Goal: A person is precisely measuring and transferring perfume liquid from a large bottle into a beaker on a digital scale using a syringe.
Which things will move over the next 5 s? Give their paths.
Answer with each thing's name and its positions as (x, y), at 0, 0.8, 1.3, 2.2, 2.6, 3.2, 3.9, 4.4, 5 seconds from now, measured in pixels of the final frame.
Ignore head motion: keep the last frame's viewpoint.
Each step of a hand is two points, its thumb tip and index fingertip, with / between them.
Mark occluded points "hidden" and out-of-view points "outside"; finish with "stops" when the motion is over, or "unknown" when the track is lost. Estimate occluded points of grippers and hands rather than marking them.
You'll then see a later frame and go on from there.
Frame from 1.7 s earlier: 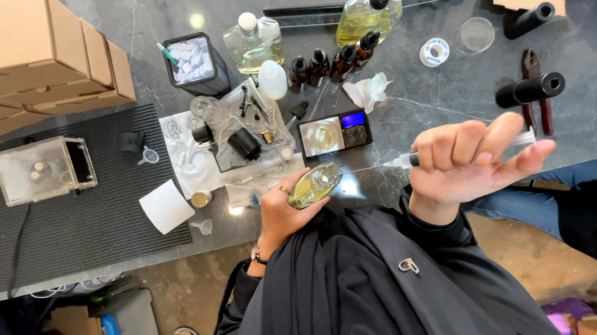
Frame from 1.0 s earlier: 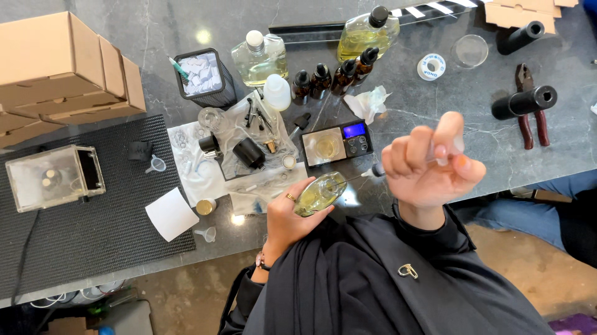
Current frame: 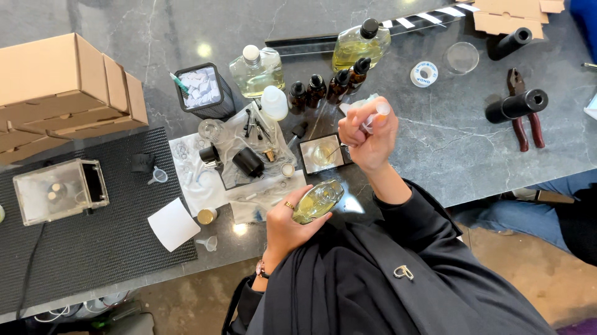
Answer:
clear plastic syringe with needle: (364, 130) (367, 133) (400, 174) (425, 169) (400, 140) (379, 138) (434, 165) (373, 182) (382, 186)
right hand: (385, 114)/(359, 123) (389, 132)/(376, 131) (442, 164)/(423, 175) (486, 167)/(442, 180) (455, 134)/(405, 152) (402, 121)/(387, 141) (489, 155)/(466, 167) (397, 170)/(380, 182) (420, 178)/(387, 189)

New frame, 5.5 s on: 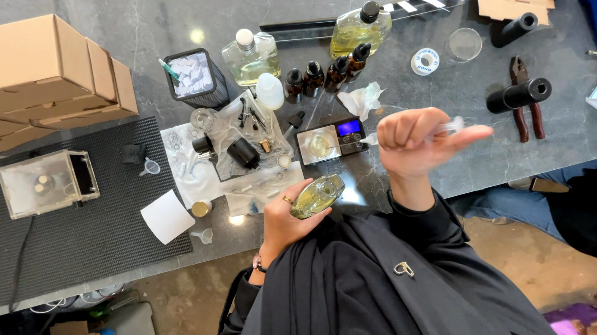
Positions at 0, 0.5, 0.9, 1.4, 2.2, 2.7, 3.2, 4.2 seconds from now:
clear plastic syringe with needle: (412, 132) (380, 130) (386, 125) (423, 155) (381, 177) (417, 134) (385, 131) (394, 183)
left hand: (327, 208)/(310, 180) (327, 207)/(312, 182) (327, 207)/(313, 182) (329, 208)/(311, 180) (335, 211)/(320, 186) (329, 209)/(311, 181) (328, 208)/(313, 184) (331, 210)/(316, 185)
right hand: (484, 136)/(417, 147) (406, 115)/(388, 141) (425, 112)/(402, 121) (471, 140)/(450, 155) (412, 166)/(384, 182) (491, 141)/(427, 149) (416, 117)/(394, 143) (431, 181)/(410, 190)

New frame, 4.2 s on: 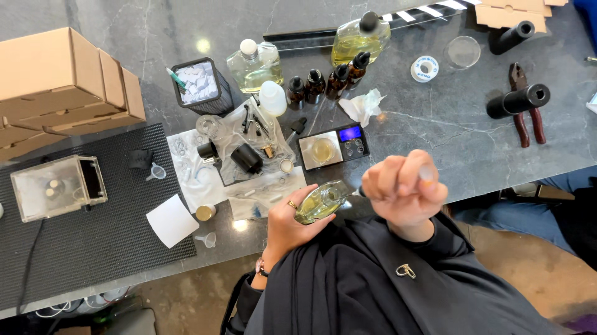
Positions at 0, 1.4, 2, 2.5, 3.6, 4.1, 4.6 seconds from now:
flat glass perfume bottle: (322, 202) (328, 201) (305, 206) (290, 204) (298, 203) (301, 205) (306, 206)
clear plastic syringe with needle: (392, 184) (453, 137) (403, 132) (380, 140) (395, 185) (346, 188) (369, 192)
left hand: (332, 213)/(317, 188) (342, 211)/(318, 188) (319, 216)/(300, 191) (304, 213)/(285, 189) (312, 215)/(295, 187) (315, 217)/(301, 191) (316, 218)/(302, 193)
right hand: (427, 182)/(408, 192) (543, 117)/(468, 144) (456, 118)/(412, 141) (409, 128)/(391, 150) (450, 182)/(428, 191) (363, 184)/(343, 196) (406, 184)/(374, 194)

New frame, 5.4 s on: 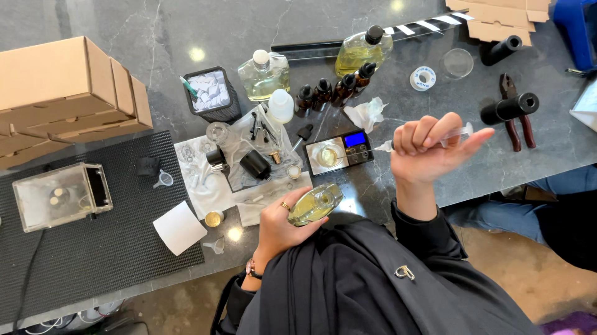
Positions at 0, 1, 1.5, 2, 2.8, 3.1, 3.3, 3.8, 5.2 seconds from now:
clear plastic syringe with needle: (425, 140) (447, 161) (407, 185) (378, 195) (440, 180) (425, 155) (402, 145) (399, 141) (434, 178)
right hand: (487, 137)/(431, 144) (522, 154)/(472, 172) (456, 169)/(433, 189) (399, 199)/(382, 210) (497, 186)/(462, 187) (490, 165)/(435, 169) (448, 134)/(411, 154) (438, 126)/(409, 148) (488, 171)/(475, 176)

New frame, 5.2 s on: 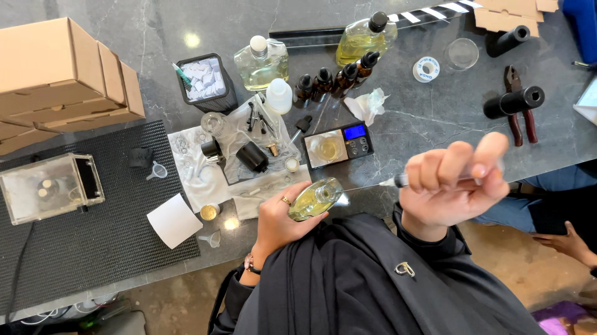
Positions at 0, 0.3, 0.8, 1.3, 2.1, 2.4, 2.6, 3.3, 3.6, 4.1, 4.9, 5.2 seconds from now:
clear plastic syringe with needle: (438, 177) (368, 191) (385, 185) (443, 149) (401, 136) (403, 135) (427, 145) (417, 185) (449, 158) (390, 121) (400, 113) (412, 109)
right hand: (496, 172)/(483, 176) (388, 190)/(371, 200) (419, 178)/(387, 189) (521, 163)/(456, 158) (434, 123)/(412, 145) (444, 121)/(418, 138) (472, 143)/(457, 143) (463, 185)/(446, 192) (503, 150)/(483, 160) (438, 114)/(387, 113) (428, 98)/(409, 108) (451, 96)/(421, 96)

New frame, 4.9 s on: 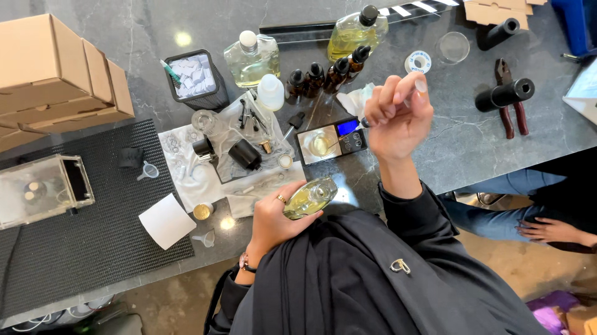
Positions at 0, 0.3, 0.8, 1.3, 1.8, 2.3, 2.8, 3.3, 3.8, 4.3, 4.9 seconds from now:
flat glass perfume bottle: (310, 198) (308, 199) (313, 198) (309, 199) (251, 203) (243, 204) (254, 205) (295, 204) (295, 207) (302, 162) (312, 1)
clear plastic syringe with needle: (392, 106) (403, 102) (386, 125) (427, 131) (314, 190) (327, 177) (324, 205) (338, 210) (337, 211) (342, 155) hidden
white bottle cap: (285, 161) (285, 161) (285, 161) (285, 161) (285, 161) (284, 161) (297, 194) (302, 198) (307, 205) (313, 151) outside
left hand: (321, 210)/(307, 184) (321, 210)/(307, 184) (323, 211)/(311, 181) (318, 212)/(305, 182) (270, 211)/(241, 188) (262, 212)/(231, 192) (273, 212)/(246, 189) (309, 215)/(293, 189) (312, 218)/(298, 188) (317, 181)/(300, 139) (311, 28)/outside
right hand: (419, 91)/(400, 101) (442, 87)/(412, 89) (420, 111)/(391, 132) (465, 131)/(455, 128) (319, 192)/(312, 180) (291, 166)/(286, 161) (298, 205)/(290, 199) (304, 207)/(299, 198) (307, 210)/(298, 204) (326, 172)/(308, 115) (324, 28)/outside

